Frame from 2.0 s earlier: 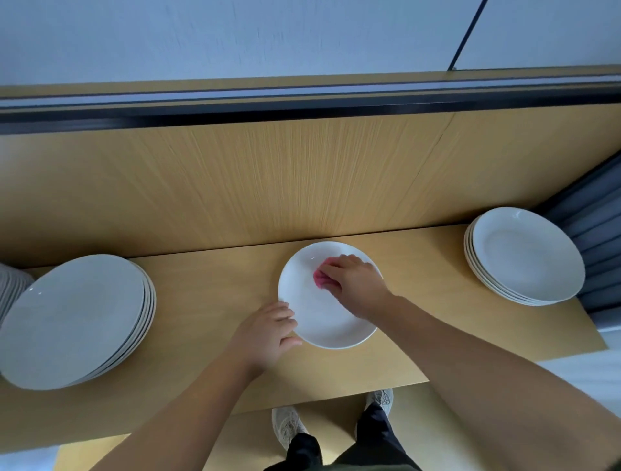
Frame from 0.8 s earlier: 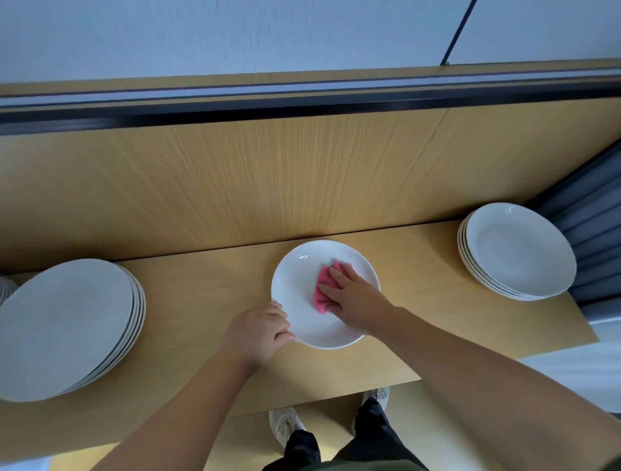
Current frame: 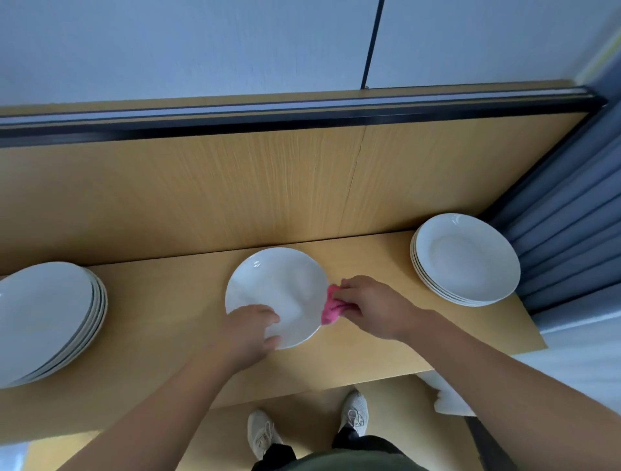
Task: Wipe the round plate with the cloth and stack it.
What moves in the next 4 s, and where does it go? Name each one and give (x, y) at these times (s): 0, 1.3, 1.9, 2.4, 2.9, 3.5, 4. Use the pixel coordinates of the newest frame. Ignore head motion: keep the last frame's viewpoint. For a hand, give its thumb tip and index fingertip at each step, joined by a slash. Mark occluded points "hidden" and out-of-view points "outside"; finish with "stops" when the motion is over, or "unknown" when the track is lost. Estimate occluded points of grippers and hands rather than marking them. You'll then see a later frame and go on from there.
pink cloth: (334, 305) (325, 238) (253, 249) (197, 271) (206, 273) (247, 292) (220, 279)
round white plate: (278, 296) (277, 285) (231, 303) (214, 313) (213, 312) (213, 319) (216, 317)
left hand: (282, 332)/(279, 320) (259, 254)/(263, 271) (213, 289)/(206, 260) (191, 320)/(171, 278) (188, 321)/(169, 282) (190, 333)/(170, 291) (192, 335)/(180, 289)
right hand: (343, 310)/(331, 314) (336, 249)/(322, 235) (261, 256)/(245, 248) (184, 293)/(189, 263) (200, 277)/(197, 259) (241, 299)/(245, 270) (230, 285)/(224, 288)

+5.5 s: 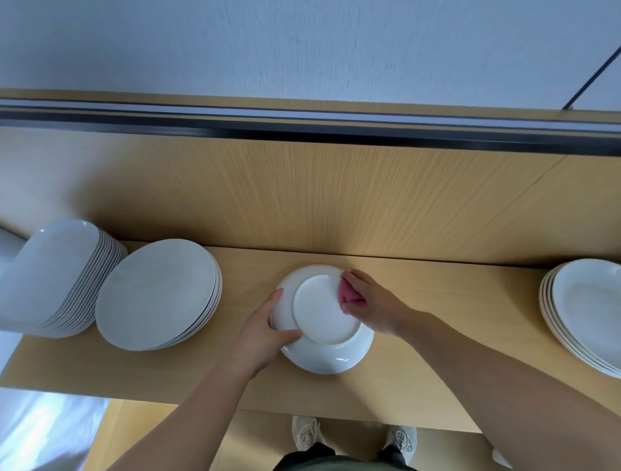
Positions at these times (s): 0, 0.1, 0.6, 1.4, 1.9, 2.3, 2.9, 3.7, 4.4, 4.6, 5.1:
pink cloth: (349, 293) (353, 299) (368, 320) (341, 325) (331, 286) (327, 317) (367, 298) (435, 272) (351, 291) (331, 293) (302, 298)
round white plate: (323, 319) (323, 319) (323, 318) (325, 313) (327, 312) (328, 313) (324, 305) (317, 265) (192, 277) (175, 279) (181, 274)
left hand: (300, 335)/(280, 288) (300, 334)/(281, 289) (312, 342)/(284, 289) (308, 331)/(286, 289) (309, 327)/(288, 286) (309, 328)/(287, 287) (318, 322)/(293, 281) (354, 314)/(349, 284) (188, 365)/(193, 318) (163, 387)/(172, 341) (150, 345)/(168, 298)
right hand: (344, 303)/(344, 268) (346, 307)/(354, 273) (358, 334)/(367, 305) (335, 347)/(335, 305) (322, 297)/(326, 270) (327, 338)/(312, 312) (375, 303)/(356, 289) (445, 285)/(424, 264) (363, 305)/(340, 284) (344, 307)/(323, 288) (315, 315)/(294, 294)

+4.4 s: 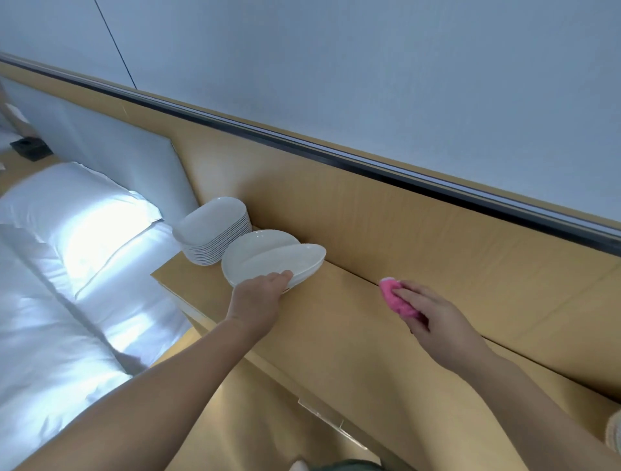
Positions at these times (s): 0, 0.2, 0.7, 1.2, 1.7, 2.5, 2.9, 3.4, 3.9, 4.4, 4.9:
pink cloth: (398, 298) (382, 295) (359, 293) (362, 295) (540, 381) outside outside outside outside (504, 344) (454, 332)
round white plate: (281, 266) (267, 263) (267, 260) (267, 260) (255, 260) stops
round white plate: outside outside outside outside outside outside outside outside (556, 404) (434, 368) (427, 366)
left hand: (271, 296)/(287, 270) (247, 309)/(265, 283) (249, 283)/(271, 261) (259, 287)/(270, 280) (433, 325)/(429, 328) outside/(615, 418) outside outside (481, 353)/(487, 353) (383, 335)/(387, 333) (382, 336)/(385, 332)
right hand: (403, 311)/(391, 290) (388, 309)/(378, 290) (364, 308)/(355, 288) (368, 311)/(359, 290) (542, 400)/(535, 366) outside outside outside outside (505, 358)/(500, 331) (459, 345)/(452, 321)

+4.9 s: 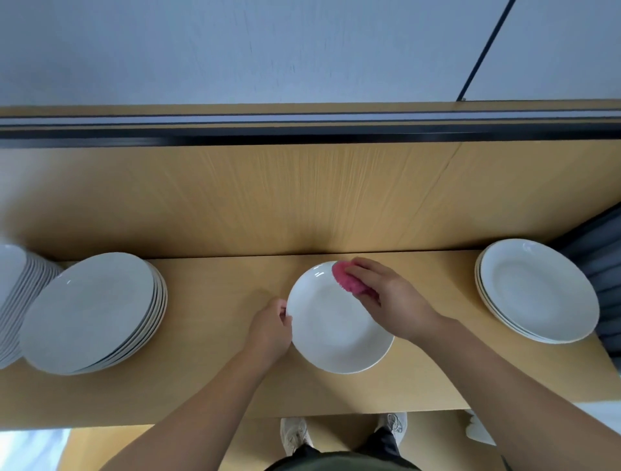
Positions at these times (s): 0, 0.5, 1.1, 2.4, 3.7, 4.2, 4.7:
pink cloth: (349, 278) (315, 287) (303, 321) (318, 289) (340, 320) (338, 310) (358, 357)
left hand: (288, 312)/(289, 305) (300, 343)/(288, 297) (300, 338)/(289, 291) (299, 376)/(294, 353) (310, 348)/(306, 327) (310, 348)/(306, 329) (309, 348)/(300, 336)
right hand: (358, 289)/(343, 268) (308, 300)/(313, 273) (299, 335)/(289, 312) (326, 312)/(311, 299) (344, 319)/(336, 321) (329, 334)/(325, 307) (366, 367)/(359, 365)

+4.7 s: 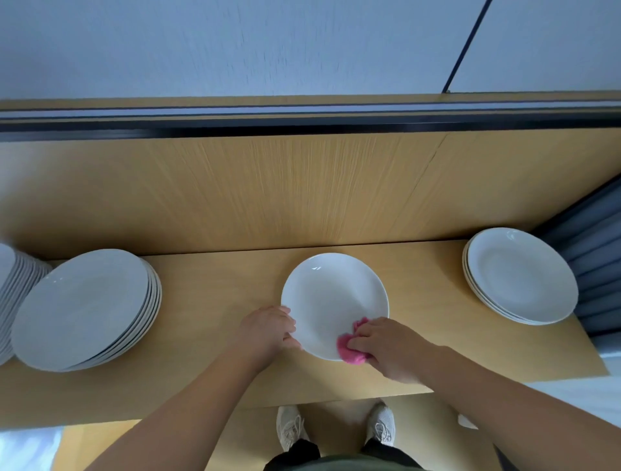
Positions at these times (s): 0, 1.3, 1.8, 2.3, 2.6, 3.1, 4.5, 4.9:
pink cloth: (353, 345) (409, 276) (413, 252) (333, 258) (299, 266) (306, 260) (322, 271) (345, 292)
round white plate: (335, 306) (334, 284) (362, 301) (330, 307) (319, 312) (314, 311) stops
left hand: (305, 338)/(296, 327) (340, 312)/(347, 295) (351, 280)/(352, 273) (318, 311)/(305, 265) (301, 317)/(293, 275) (292, 313)/(286, 278) (293, 322)/(275, 280) (291, 322)/(273, 280)
right hand: (361, 354)/(355, 353) (424, 289)/(405, 270) (425, 265)/(408, 243) (345, 267)/(327, 252) (302, 285)/(288, 258) (307, 264)/(296, 249) (332, 276)/(313, 267) (345, 302)/(336, 299)

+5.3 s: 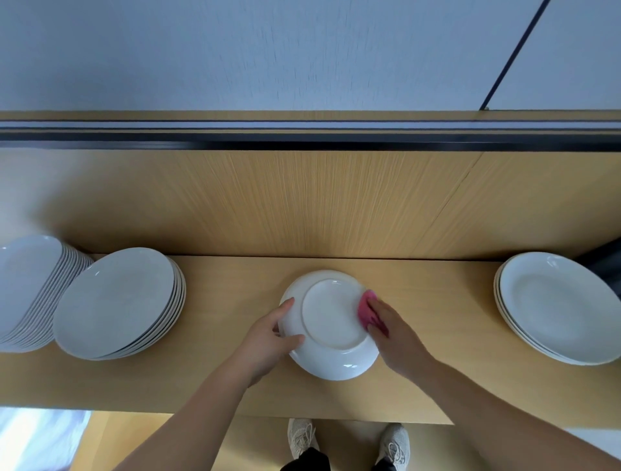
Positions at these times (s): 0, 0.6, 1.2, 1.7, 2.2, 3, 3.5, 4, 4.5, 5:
pink cloth: (370, 312) (372, 315) (342, 322) (337, 287) (335, 312) (381, 300) (413, 281) (416, 276) (318, 288) (252, 299)
round white plate: (329, 324) (329, 316) (331, 318) (332, 316) (333, 314) (335, 309) (373, 307) (343, 290) (179, 309) (93, 314)
left hand: (303, 339)/(292, 298) (309, 336)/(293, 292) (312, 341)/(298, 297) (314, 338)/(299, 296) (313, 337)/(299, 294) (318, 325)/(303, 298) (362, 303)/(361, 289) (337, 311)/(338, 284) (188, 373)/(205, 336) (102, 378)/(130, 348)
right hand: (371, 325)/(366, 297) (375, 327)/(371, 307) (342, 338)/(335, 313) (335, 298)/(327, 274) (341, 327)/(324, 307) (390, 310)/(374, 297) (426, 294)/(404, 277) (430, 286)/(409, 272) (335, 298)/(309, 286) (268, 310)/(243, 300)

